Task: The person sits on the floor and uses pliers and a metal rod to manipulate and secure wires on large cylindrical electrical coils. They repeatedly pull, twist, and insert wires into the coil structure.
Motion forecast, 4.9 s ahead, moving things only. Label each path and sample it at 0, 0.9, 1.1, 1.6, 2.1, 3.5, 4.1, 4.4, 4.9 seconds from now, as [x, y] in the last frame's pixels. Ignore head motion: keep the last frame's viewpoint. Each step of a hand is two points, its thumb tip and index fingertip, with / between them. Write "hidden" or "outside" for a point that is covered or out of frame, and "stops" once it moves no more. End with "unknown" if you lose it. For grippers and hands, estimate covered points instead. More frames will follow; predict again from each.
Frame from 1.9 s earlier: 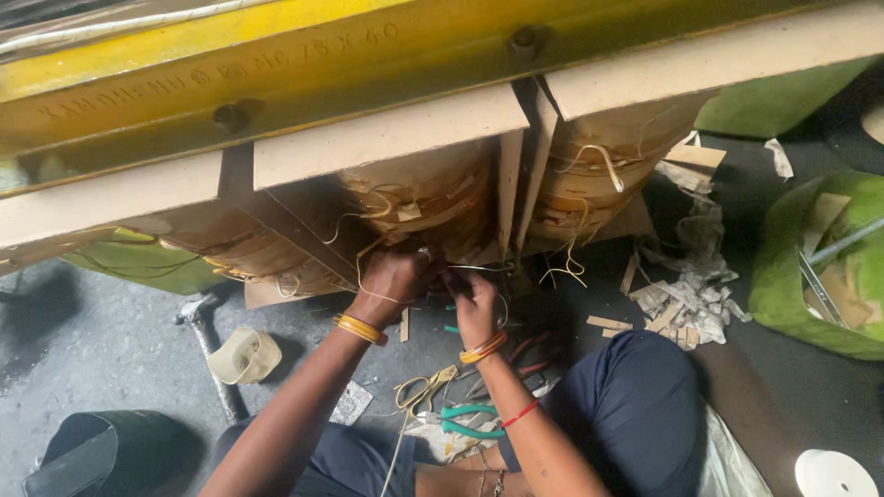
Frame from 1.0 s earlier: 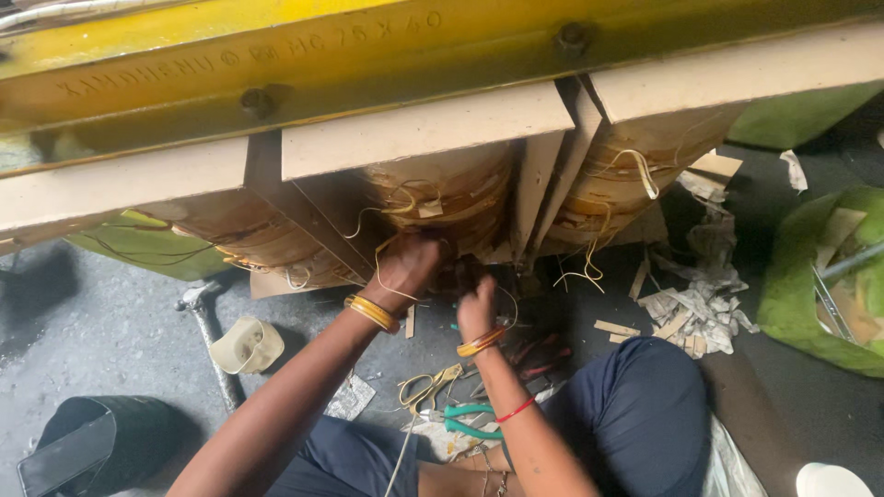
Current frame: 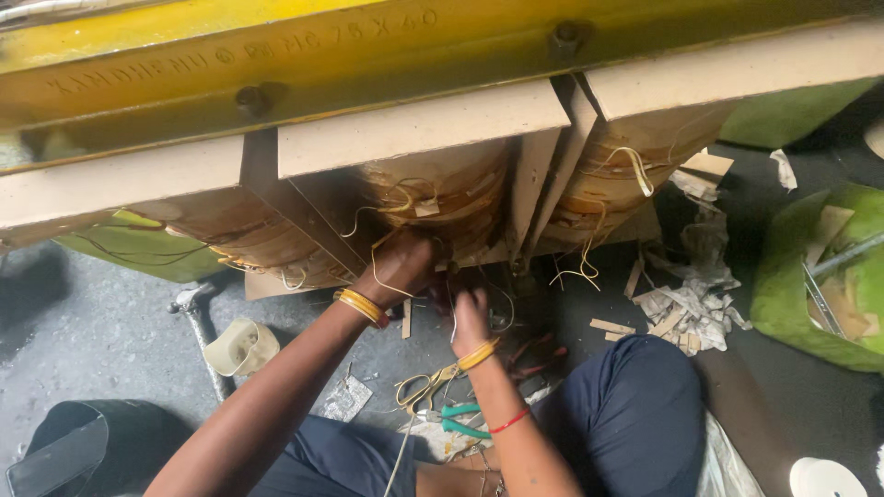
left hand: [435, 266]/[432, 256] [430, 262]/[433, 258] [440, 259]/[434, 247] [432, 264]/[434, 256] [430, 262]/[428, 255] [429, 265]/[434, 252] [444, 261]/[440, 254] stops
right hand: [460, 290]/[461, 277] [464, 287]/[468, 276] [465, 281]/[472, 265] [466, 291]/[466, 269] [468, 296]/[464, 291] [472, 276]/[469, 266] [473, 278]/[471, 263] [489, 285]/[489, 288] [470, 422]/[468, 390]

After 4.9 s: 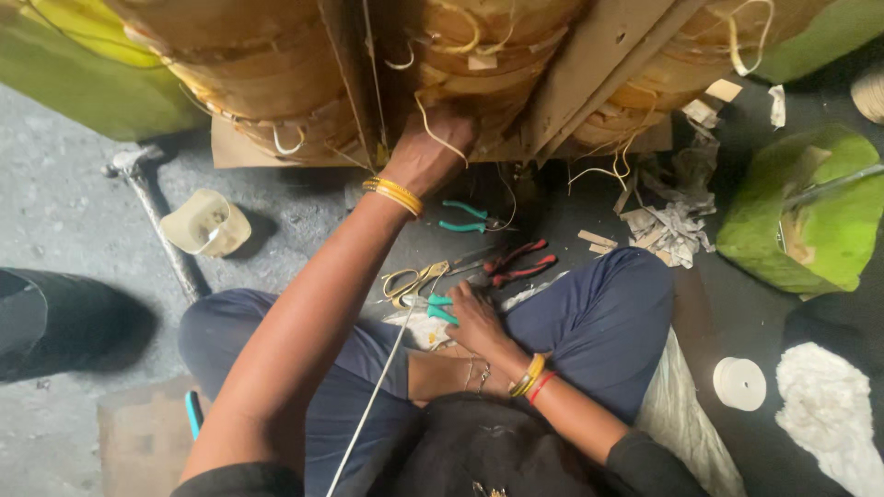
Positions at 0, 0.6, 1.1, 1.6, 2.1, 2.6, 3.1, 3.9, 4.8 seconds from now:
teal-handled cutting pliers: [435, 306] [456, 200] [465, 203] [430, 294] [422, 314] [440, 318] stops
flat metal scraping blade: [472, 258] [472, 258] [472, 258] [472, 258] [472, 258] [472, 258] [468, 268] [483, 58] [471, 123]
thin coil lead wire with paper tab: hidden hidden hidden hidden hidden [493, 88] [466, 99] [435, 105] [450, 88]
left hand: [459, 145]/[458, 140] [457, 151]/[452, 150] [458, 155]/[453, 153] [455, 150]/[463, 121] [520, 143]/[548, 95] [440, 144]/[447, 113] [463, 152]/[453, 106] [448, 163]/[461, 115] [457, 164]/[466, 159]
right hand: [450, 324]/[451, 294] [433, 204]/[428, 200] [443, 206]/[440, 223] [438, 308]/[446, 299] [426, 334]/[417, 302] [505, 247]/[504, 255] [481, 293]/[480, 284] [515, 90]/[491, 64] [499, 140]/[495, 136]

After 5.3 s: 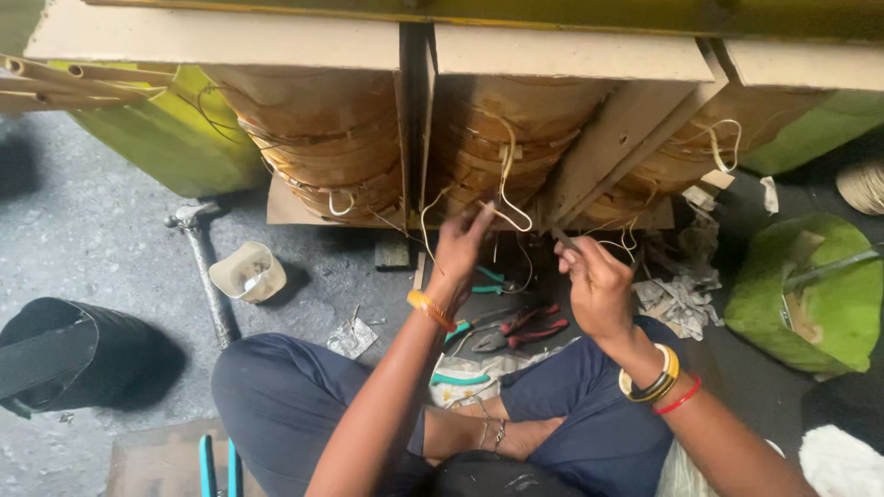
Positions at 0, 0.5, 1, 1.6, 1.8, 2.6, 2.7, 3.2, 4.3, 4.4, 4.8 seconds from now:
flat metal scraping blade: [564, 239] [536, 172] [555, 186] [504, 203] [508, 215] [508, 235] [508, 237] [508, 249] [448, 235] [465, 214] [475, 226]
long white insulating sleeve: hidden [417, 387] hidden hidden hidden hidden hidden [401, 397] stops
thin coil lead wire with paper tab: [499, 207] [486, 223] [497, 185] [501, 191] [506, 185] [501, 199] [500, 200] [497, 210] stops
yellow-sleeved coil lead wire: [423, 221] [423, 221] [423, 221] [423, 221] [423, 221] [420, 223] [420, 223] [419, 225] [450, 227] [453, 230] [457, 226]
thick white-sleeved coil lead wire: [514, 207] [496, 200] [563, 131] stops
left hand: [490, 211]/[497, 204] [479, 320]/[492, 334] [495, 210]/[501, 190] [494, 222]/[501, 204] [495, 224]/[500, 217] [423, 204]/[447, 210] [426, 191]/[454, 200] [428, 248]/[429, 212] [451, 275]/[452, 243] [454, 279]/[453, 242] [456, 274]/[452, 215]
right hand: [573, 254]/[565, 254] [539, 200]/[520, 220] [557, 206]/[547, 211] [528, 214]/[528, 211] [532, 223]/[532, 223] [430, 270]/[428, 265] [439, 277]/[437, 273] [522, 268]/[515, 270] [477, 240]/[477, 236] [490, 225]/[478, 215] [493, 238]/[492, 230]

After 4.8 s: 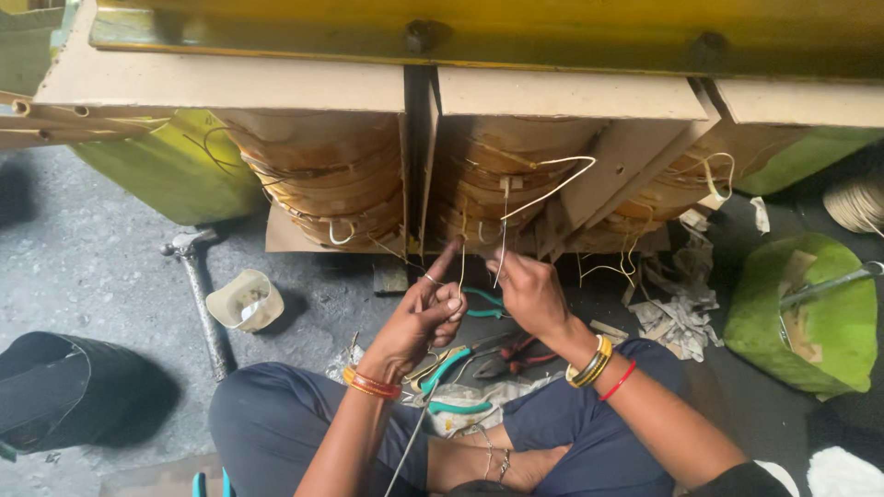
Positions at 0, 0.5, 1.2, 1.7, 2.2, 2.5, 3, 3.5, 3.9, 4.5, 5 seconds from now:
teal-handled cutting pliers: [449, 385] [449, 385] [449, 385] [449, 385] [449, 385] [449, 385] [449, 385] [436, 394] [450, 381] [456, 413] [456, 422]
flat metal scraping blade: [479, 255] [471, 249] [451, 318] [452, 316] [508, 336] [494, 350] stops
long white insulating sleeve: [412, 439] [412, 439] [412, 439] [412, 439] [412, 439] [412, 439] [412, 439] [414, 401] [373, 433] [405, 461] [416, 481]
yellow-sleeved coil lead wire: [463, 260] [462, 267] [459, 272] [456, 267] [455, 281] [458, 293] [460, 306] stops
left hand: [462, 308]/[457, 246] [455, 311]/[465, 257] [447, 332]/[460, 323] [446, 329]/[458, 337] [432, 380]/[443, 389] [448, 257]/[465, 262] [297, 437]/[292, 415] [413, 432]/[400, 400] [378, 392]/[383, 369] [425, 413]/[436, 369] [438, 437]/[441, 380]
right hand: [498, 268]/[497, 261] [488, 262]/[485, 259] [486, 292]/[482, 293] [481, 315]/[476, 310] [537, 341]/[531, 338] [514, 398]/[503, 391] [498, 388]/[497, 380] [453, 394]/[448, 378] [448, 395]/[452, 383] [463, 422]/[438, 403] [456, 433]/[453, 426]

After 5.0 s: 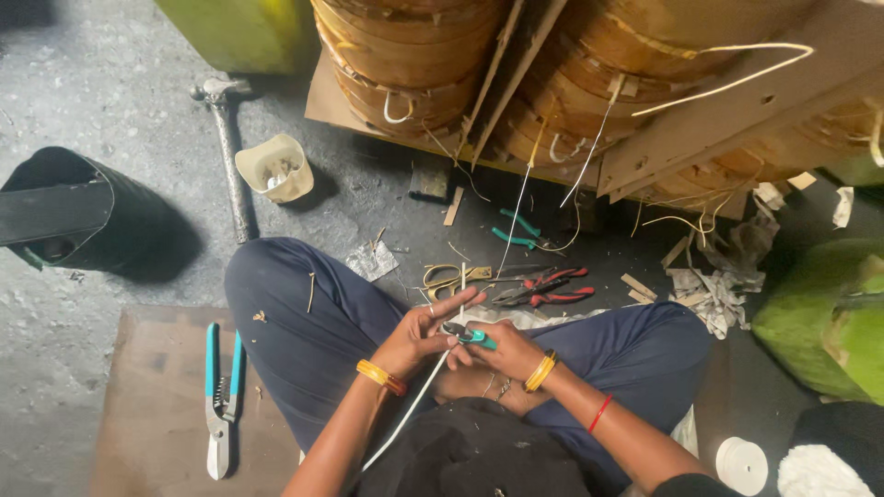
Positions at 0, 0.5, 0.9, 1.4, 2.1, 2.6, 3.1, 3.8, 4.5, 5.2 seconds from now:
teal-handled cutting pliers: [470, 335] [486, 329] stops
long white insulating sleeve: [432, 376] [429, 418] [436, 353] stops
short white sleeve piece: hidden [500, 297] [540, 303] [555, 272] [532, 245] [530, 247] [528, 247] [559, 184] [557, 184] [552, 180]
thin coil lead wire with paper tab: [591, 152] [591, 152] [582, 141] [572, 128] [558, 174] [556, 179] [555, 179] [569, 139] [569, 139] [559, 143]
left hand: [457, 342]/[469, 290] [467, 347]/[483, 332] [574, 98]/[544, 121] [571, 105]/[569, 115] [571, 108]/[568, 114] [564, 110]/[568, 119] [570, 111]/[569, 119] [577, 116]/[566, 121] [578, 110]/[564, 117] [564, 111]/[551, 119]
right hand: [467, 346]/[464, 339] [501, 298]/[489, 298] [541, 284]/[542, 272] [556, 246]/[555, 234] [535, 221]/[538, 207] [533, 224]/[536, 210] [535, 219]/[537, 206] [570, 137]/[560, 140] [557, 146]/[551, 147] [554, 158]/[549, 153]

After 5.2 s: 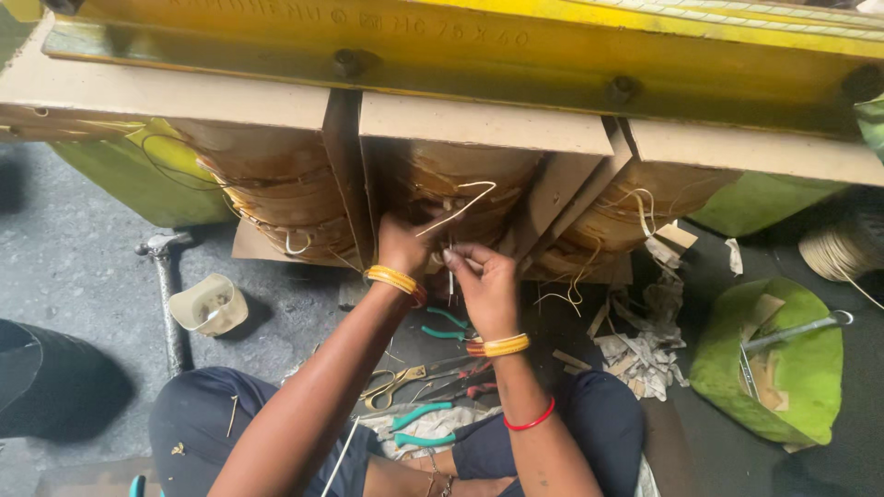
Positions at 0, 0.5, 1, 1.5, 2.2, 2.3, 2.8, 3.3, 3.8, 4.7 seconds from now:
short white sleeve piece: [450, 276] [448, 254] [447, 257] [451, 252] [454, 243] [450, 242] [454, 241] [458, 227] [468, 221] [466, 214]
thin coil lead wire with paper tab: [450, 244] [448, 233] [448, 229] [453, 229] [450, 261] [448, 265] [452, 269] [457, 255] [468, 267] [518, 223]
left hand: [452, 217]/[447, 223] [443, 224]/[441, 228] [440, 235]/[452, 240] [448, 233]/[463, 239] [452, 212]/[453, 224] [450, 208]/[454, 217] [454, 228]/[461, 239] [448, 226]/[460, 225] [405, 270]/[424, 260] [434, 233]/[444, 226]
right hand: [447, 258]/[445, 254] [450, 265]/[441, 273] [450, 280]/[444, 293] [454, 282]/[450, 294] [450, 280]/[448, 295] [447, 281]/[446, 296] [451, 281]/[449, 296] [444, 284]/[441, 283] [466, 240]/[464, 235] [471, 233]/[467, 230]

